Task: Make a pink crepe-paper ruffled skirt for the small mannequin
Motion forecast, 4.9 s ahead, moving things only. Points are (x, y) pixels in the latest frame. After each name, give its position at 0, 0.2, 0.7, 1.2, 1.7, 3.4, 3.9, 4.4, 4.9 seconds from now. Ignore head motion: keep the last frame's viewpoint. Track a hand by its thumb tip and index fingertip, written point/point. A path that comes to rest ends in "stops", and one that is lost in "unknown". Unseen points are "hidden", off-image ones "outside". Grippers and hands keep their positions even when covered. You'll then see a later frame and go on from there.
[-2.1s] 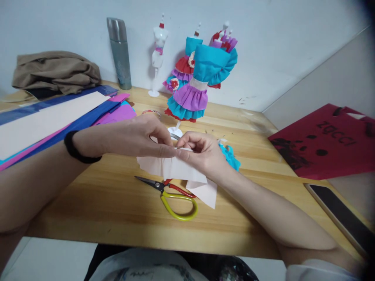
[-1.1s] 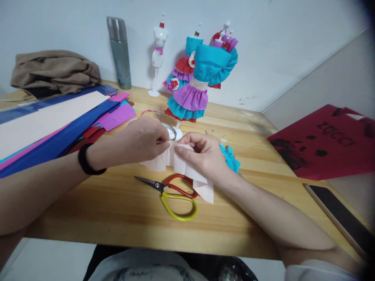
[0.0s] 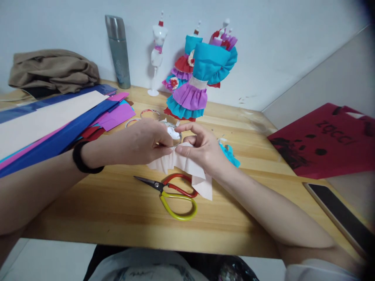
pale pink crepe-paper ruffle: (179, 162) (178, 162) (175, 164) (176, 161) (176, 162) (170, 165) (169, 165) (168, 164) (166, 165)
thin tape roll ring: (170, 133) (170, 134) (172, 135) (166, 127) (168, 131) (175, 133) (168, 140) (170, 141) (171, 142)
right hand: (174, 148)/(177, 133) (173, 151)/(178, 140) (173, 152)/(176, 144) (175, 149)/(179, 137) (174, 149)/(177, 152) (173, 156)/(178, 158) (189, 160)/(190, 153) stops

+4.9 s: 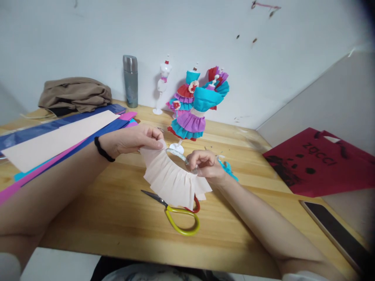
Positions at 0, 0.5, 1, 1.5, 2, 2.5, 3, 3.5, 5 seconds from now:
pale pink crepe-paper ruffle: (173, 180) (174, 176) (166, 176) (163, 178) (176, 161) (179, 157) (174, 165) (171, 169) (157, 167)
left hand: (165, 151)/(158, 149) (167, 142)/(161, 141) (163, 152)/(161, 149) (163, 152)/(162, 151) (169, 142)/(164, 148) (171, 146)/(168, 151) (172, 157)/(179, 157) (169, 155)/(175, 148) (170, 149)/(167, 148)
right hand: (194, 175)/(193, 169) (195, 172)/(195, 169) (196, 171)/(197, 174) (194, 172)/(195, 175) (193, 166)/(189, 170) (194, 167)/(189, 168) (192, 169)/(187, 173) (190, 171)/(189, 174) (189, 173)/(188, 176)

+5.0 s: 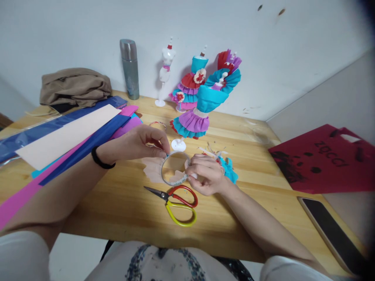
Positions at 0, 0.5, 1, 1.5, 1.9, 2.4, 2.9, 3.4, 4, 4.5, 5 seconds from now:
pale pink crepe-paper ruffle: (157, 172) (156, 172) (157, 171) (156, 172) (158, 174) (173, 173) (176, 172) (178, 173) (182, 165) (182, 174) (182, 180)
thin tape roll ring: (176, 169) (176, 168) (176, 167) (176, 168) (177, 165) (178, 153) (179, 153) (181, 153) (187, 148) (184, 154) (183, 159)
left hand: (169, 157)/(167, 155) (169, 154)/(167, 153) (168, 141)/(167, 149) (167, 158)/(171, 152) (167, 151)/(166, 150) (166, 135)/(164, 138) (162, 135)/(160, 140) (161, 140)/(159, 139) (158, 135)/(158, 135) (167, 145)/(166, 145) (170, 150)/(169, 149)
right hand: (189, 175)/(188, 179) (189, 176)/(189, 179) (190, 176)/(188, 179) (189, 175)/(188, 179) (190, 176)/(191, 178) (190, 170)/(193, 167) (191, 168)/(194, 165) (193, 166)/(196, 164) (200, 158)/(203, 159) (202, 159)/(200, 163) (199, 163)/(199, 167)

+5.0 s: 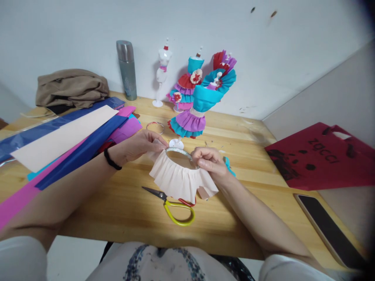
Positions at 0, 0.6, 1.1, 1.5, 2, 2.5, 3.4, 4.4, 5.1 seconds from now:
pale pink crepe-paper ruffle: (179, 179) (178, 179) (174, 202) (178, 207) (159, 208) (145, 208) (130, 205) (150, 221) (151, 205)
thin tape roll ring: (180, 158) (180, 159) (183, 176) (184, 177) (160, 174) (146, 177) (134, 168) (162, 189) (159, 174)
left hand: (167, 150)/(167, 148) (168, 153)/(172, 150) (167, 168)/(169, 169) (167, 177)/(167, 175) (141, 174)/(139, 174) (126, 176)/(126, 176) (113, 161)/(115, 167) (144, 181)/(140, 183) (140, 171)/(138, 172)
right hand: (196, 161)/(196, 166) (194, 163)/(194, 167) (191, 174)/(186, 175) (201, 169)/(187, 164) (197, 150)/(181, 162) (188, 183)/(187, 186) (179, 172)/(179, 174) unknown

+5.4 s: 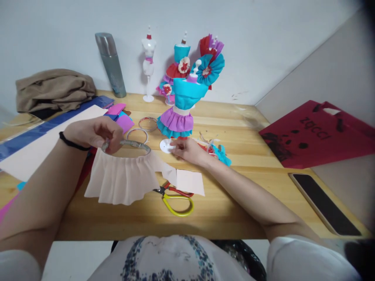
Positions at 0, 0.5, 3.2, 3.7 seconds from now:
pale pink crepe-paper ruffle: (123, 178) (116, 175) (124, 140) (128, 140)
thin tape roll ring: (127, 150) (118, 148) (118, 141) (122, 145)
scissors with red and yellow handles: (171, 197) (171, 197) (176, 206) (198, 188)
left hand: (106, 147)/(106, 153) (95, 148)/(97, 150) (98, 151)/(105, 156) (108, 151)/(111, 155)
right hand: (172, 152)/(170, 150) (178, 174)/(178, 173) (180, 215)/(164, 197) (199, 193)/(187, 182)

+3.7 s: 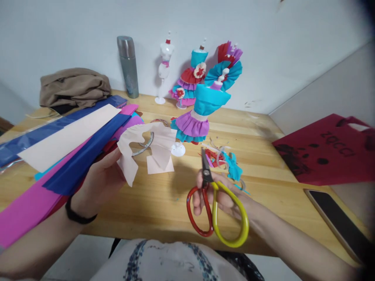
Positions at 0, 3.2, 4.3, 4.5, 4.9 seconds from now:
pale pink crepe-paper ruffle: (145, 140) (148, 183) (144, 175) (144, 182) (152, 204)
thin tape roll ring: (139, 144) (146, 156) (130, 156) (135, 162) (148, 179)
scissors with red and yellow handles: (212, 195) (193, 197) (198, 216) (192, 202) (197, 208)
left hand: (126, 150)/(128, 154) (134, 132)/(133, 147) (133, 152)/(125, 154) (135, 154)/(128, 155) (147, 170)/(141, 173)
right hand: (216, 201)/(200, 188) (206, 197)/(173, 207) (198, 225)/(186, 209) (200, 210)/(181, 193) (185, 168)/(176, 175)

